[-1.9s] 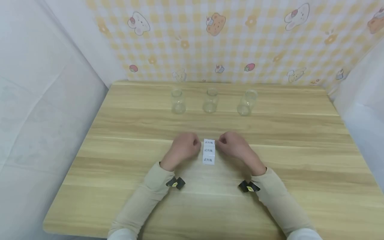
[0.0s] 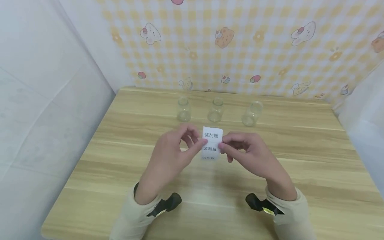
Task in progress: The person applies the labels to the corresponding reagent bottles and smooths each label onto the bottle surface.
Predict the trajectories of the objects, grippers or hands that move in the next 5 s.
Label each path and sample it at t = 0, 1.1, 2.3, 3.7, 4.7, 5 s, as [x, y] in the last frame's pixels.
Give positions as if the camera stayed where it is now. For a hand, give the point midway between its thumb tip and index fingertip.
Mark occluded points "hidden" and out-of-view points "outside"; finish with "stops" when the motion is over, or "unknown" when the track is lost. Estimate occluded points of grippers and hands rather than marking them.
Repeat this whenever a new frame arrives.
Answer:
white label backing strip: [211, 145] [212, 148] [216, 151] [200, 169] [197, 178] [197, 178]
white printed label: [212, 135] [215, 137] [217, 138] [194, 129] [212, 139] [213, 135]
white printed label: [210, 148] [211, 149] hidden [199, 170] [196, 176] [196, 176]
left hand: [202, 143] [210, 142] [215, 148] [186, 127] [205, 139] [213, 143]
right hand: [218, 149] [219, 154] [220, 155] [203, 168] [213, 140] [217, 137]

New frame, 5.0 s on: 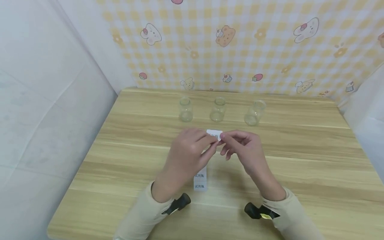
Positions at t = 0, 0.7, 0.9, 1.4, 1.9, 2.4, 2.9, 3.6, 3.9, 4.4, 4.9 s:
white printed label: [214, 135] [215, 134] [213, 133] [199, 120] [186, 112] [184, 115] stops
left hand: [215, 143] [207, 134] [206, 134] [191, 123] [178, 113] [177, 116] stops
right hand: [218, 138] [221, 137] [219, 135] [204, 121] [188, 113] [186, 117] stops

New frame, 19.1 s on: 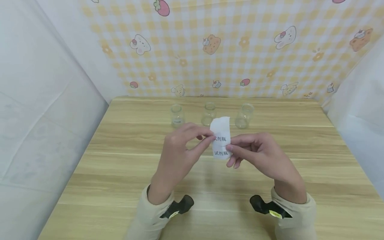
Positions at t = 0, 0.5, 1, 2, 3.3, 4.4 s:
right hand: [224, 150] [224, 148] [227, 141] [231, 137] [224, 147] [232, 137]

